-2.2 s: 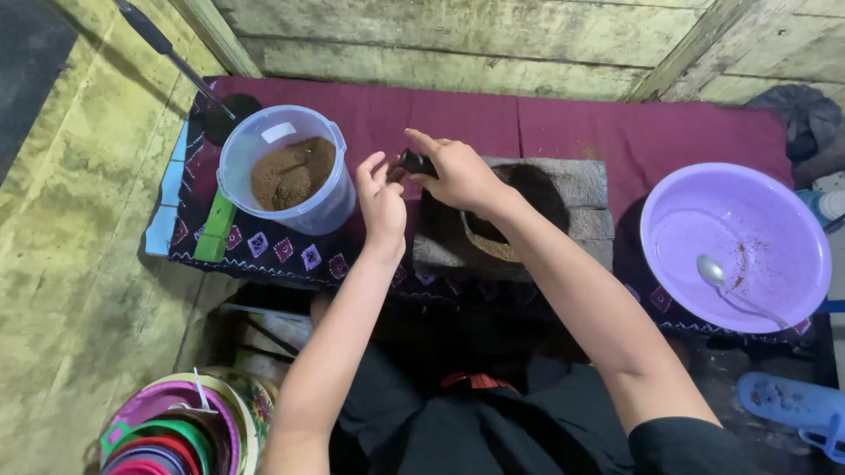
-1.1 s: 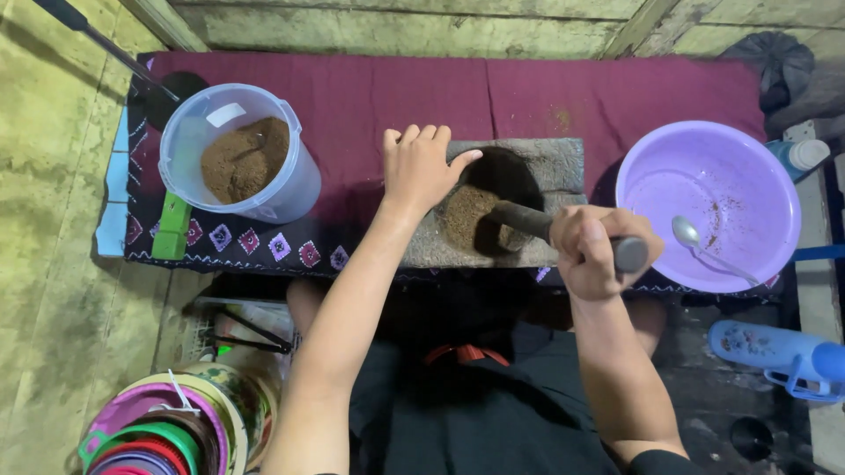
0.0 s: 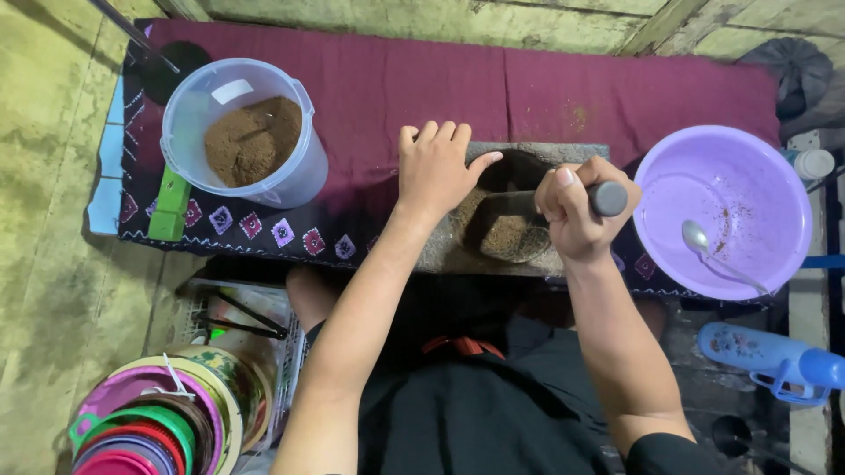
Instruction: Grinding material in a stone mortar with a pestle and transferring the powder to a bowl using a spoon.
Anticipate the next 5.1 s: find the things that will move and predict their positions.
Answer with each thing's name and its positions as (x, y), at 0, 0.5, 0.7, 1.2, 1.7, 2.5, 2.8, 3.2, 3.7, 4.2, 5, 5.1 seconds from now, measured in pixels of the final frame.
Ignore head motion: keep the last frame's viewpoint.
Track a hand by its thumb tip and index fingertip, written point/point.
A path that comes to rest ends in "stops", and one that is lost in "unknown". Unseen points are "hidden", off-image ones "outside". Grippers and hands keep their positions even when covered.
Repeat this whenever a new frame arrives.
dark cylindrical pestle: (548, 203) (537, 204) (533, 201) (532, 198) (544, 180) (484, 136) (492, 136) (475, 118) (466, 132) (457, 131) (465, 130) (464, 133)
metal spoon: (716, 259) (716, 259) (716, 259) (716, 259) (716, 259) (715, 253) (715, 258) (763, 197) (526, 162) (505, 181) (525, 162) (525, 169)
left hand: (497, 160)/(461, 148) (500, 153)/(465, 149) (497, 151)/(462, 149) (497, 147)/(461, 144) (504, 158)/(486, 136) (507, 148)/(505, 153) (514, 144)/(509, 152) (501, 123)/(501, 128) (490, 130)/(480, 145) (481, 133)/(471, 143) stops
right hand: (562, 169)/(570, 209) (519, 179)/(527, 214) (517, 171)/(533, 214) (520, 167)/(531, 208) (568, 110)/(569, 149) (723, 238)/(741, 241) (730, 272)/(724, 264) (779, 183)/(786, 196) (531, 157)/(535, 160) (516, 184)/(525, 188) (521, 162)/(530, 167) (514, 167)/(524, 168)

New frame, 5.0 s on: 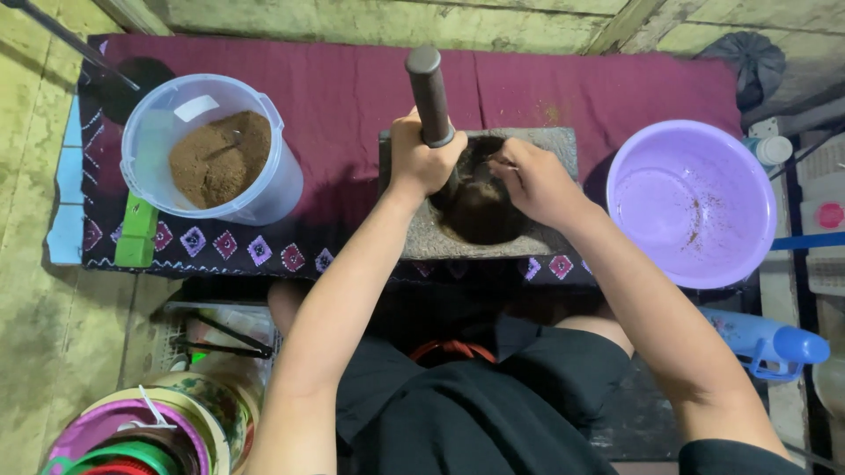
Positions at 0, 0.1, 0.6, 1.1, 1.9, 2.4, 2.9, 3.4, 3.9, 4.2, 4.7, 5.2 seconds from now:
dark cylindrical pestle: (437, 135) (436, 138) (429, 140) (438, 152) (434, 160) (435, 153) (435, 157) (436, 151) (434, 150) (432, 148) (434, 150) (437, 136)
metal spoon: (499, 164) (499, 171) (497, 205) (496, 174) (504, 210) (499, 199) (497, 203) (495, 199) (504, 214) (506, 211) (488, 215) (501, 206)
left hand: (457, 135)/(444, 151) (456, 138)/(443, 150) (451, 140)/(441, 152) (459, 144)/(436, 166) (451, 154)/(438, 165) (452, 146)/(433, 174) (453, 153)/(437, 172) (453, 150)/(440, 168) (451, 148)/(431, 173) (451, 146)/(431, 174) (450, 145)/(429, 172) (455, 138)/(439, 159)
right hand: (495, 163)/(504, 168) (489, 169)/(499, 169) (495, 181)/(493, 182) (486, 167)/(494, 174) (505, 196)/(504, 191) (517, 199)/(510, 189) (499, 183)/(496, 181) (498, 191)/(490, 184) (505, 208)/(485, 195) (504, 200)/(490, 200) (489, 187)/(483, 186) (504, 187)/(497, 187)

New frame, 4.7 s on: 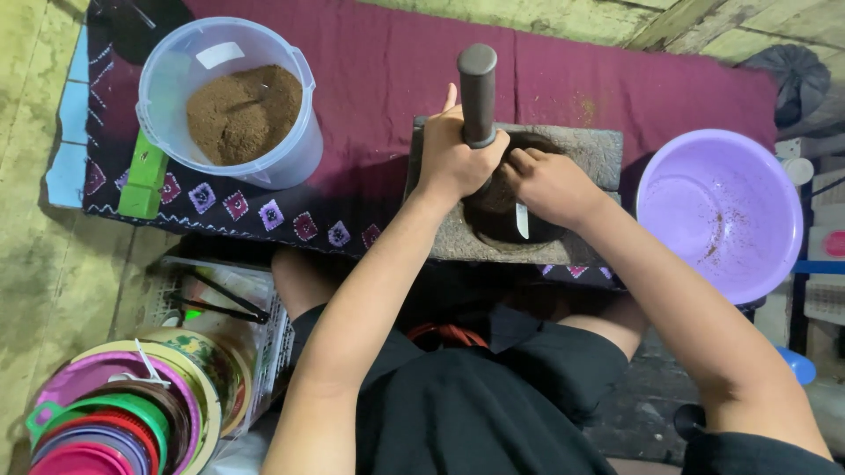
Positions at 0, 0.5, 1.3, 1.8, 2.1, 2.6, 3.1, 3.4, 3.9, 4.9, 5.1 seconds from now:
metal spoon: (520, 208) (535, 201) (510, 203) (530, 207) (530, 204) (524, 185) (529, 206) (537, 206) (525, 200) (534, 209) (536, 204)
left hand: (497, 132)/(472, 158) (502, 125)/(482, 145) (499, 132)/(480, 153) (502, 133)/(482, 153) (499, 132)/(482, 155) (499, 132)/(481, 153) (502, 131)/(479, 151) (498, 129)/(479, 147) (494, 130)/(476, 147) (504, 132)/(477, 152) (501, 133)/(477, 155)
right hand: (521, 180)/(515, 178) (538, 182)/(529, 180) (518, 182)/(514, 176) (518, 190)/(520, 190) (526, 191)/(521, 196) (521, 175)/(522, 181) (522, 192)/(507, 190) (524, 194)/(512, 195) (518, 183)/(506, 177) (526, 195)/(520, 194) (519, 184)/(525, 187)

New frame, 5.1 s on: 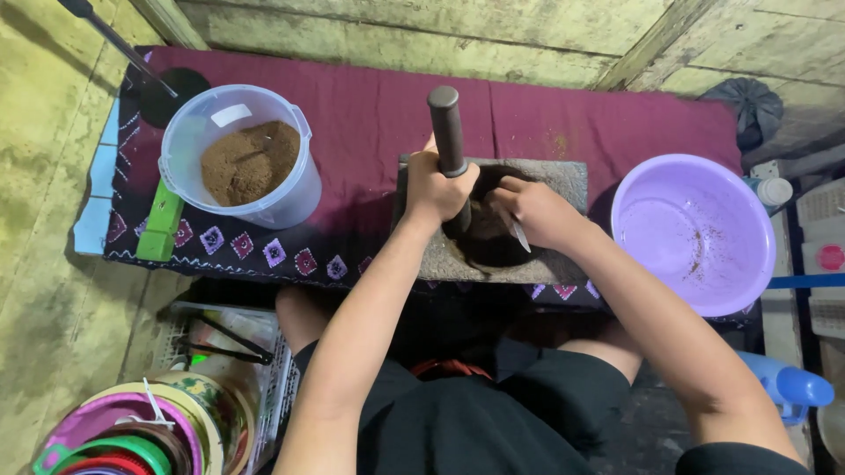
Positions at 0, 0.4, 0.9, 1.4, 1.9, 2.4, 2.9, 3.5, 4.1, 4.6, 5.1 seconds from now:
metal spoon: (514, 227) (506, 211) (520, 190) (503, 214) (503, 220) (488, 211) (492, 213) (490, 215) (487, 217) (483, 213) (490, 218)
right hand: (497, 210)/(503, 212) (498, 203)/(501, 202) (543, 196)/(538, 191) (515, 221)/(521, 221) (525, 227)/(526, 225) (505, 210)/(517, 223) (505, 215)/(523, 230) (506, 217)/(520, 234) (511, 214)/(518, 224) (502, 216)/(518, 231) (504, 220)/(521, 231)

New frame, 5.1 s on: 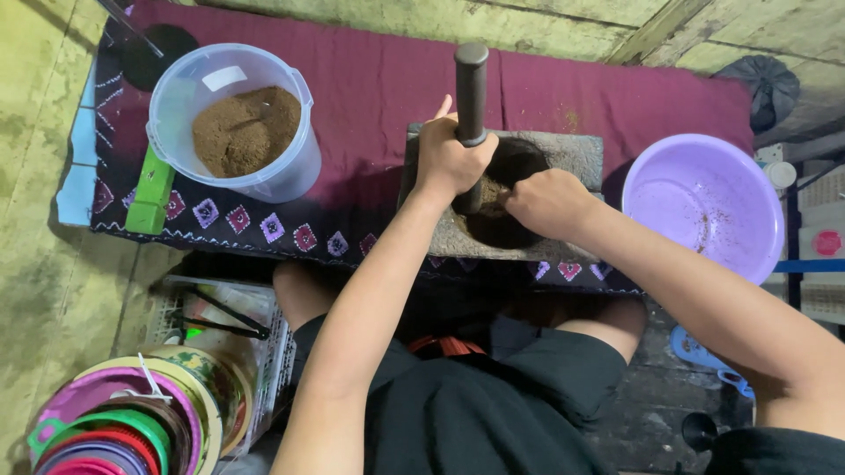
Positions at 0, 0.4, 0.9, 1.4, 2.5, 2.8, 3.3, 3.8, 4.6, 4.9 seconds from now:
dark cylindrical pestle: (470, 133) (470, 135) (470, 135) (471, 134) (472, 132) (485, 136) (473, 149) (451, 121) (361, 115) (363, 144)
metal spoon: (502, 197) (498, 198) (494, 191) (533, 149) (517, 169) (515, 176) (522, 182) (516, 171) stops
left hand: (487, 139)/(468, 162) (487, 140)/(468, 163) (490, 140)/(471, 162) (494, 138)/(472, 155) (495, 135)/(478, 149) (508, 145)/(503, 142) (505, 143)/(503, 162) (485, 94)/(478, 132) (392, 79)/(360, 86) (381, 132)/(360, 126)
right hand: (516, 198)/(533, 210) (516, 201)/(530, 215) (521, 191)/(519, 193) (550, 141)/(553, 136) (532, 167)/(530, 164) (525, 174)/(520, 171) (528, 189)/(521, 186) (528, 180)/(519, 174) (525, 179)/(516, 170) (525, 177)/(517, 167)

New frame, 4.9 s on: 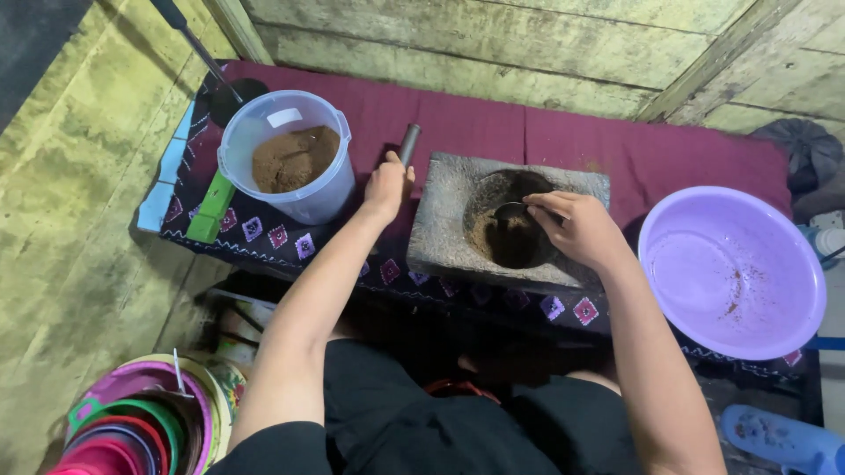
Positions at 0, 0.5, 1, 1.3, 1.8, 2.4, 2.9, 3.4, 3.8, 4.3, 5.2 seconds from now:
metal spoon: (527, 208) (528, 209) (534, 214) (534, 221) stops
purple plastic basin: (731, 272) (731, 272) (731, 272) (731, 272) (731, 272) (731, 272) (731, 271) (776, 262) (770, 259) (735, 257) (695, 261)
left hand: (410, 169)/(393, 164) (398, 183)/(389, 171) (409, 205)/(393, 189) (405, 235)/(417, 220) (448, 291)/(410, 265) (642, 355)/(621, 302) (671, 283)/(659, 252) (680, 272)/(675, 265) (668, 274)/(665, 270) (648, 277)/(640, 263) (495, 155)/(487, 141)
right hand: (533, 210)/(525, 201) (535, 210)/(525, 201) (538, 210)/(539, 191) (544, 210)/(547, 190) (572, 230)/(573, 214) (748, 281)/(770, 265) (761, 330)/(799, 329) (780, 343)/outside (770, 341)/(844, 343) (752, 336)/(811, 327) (767, 317)/(825, 314)

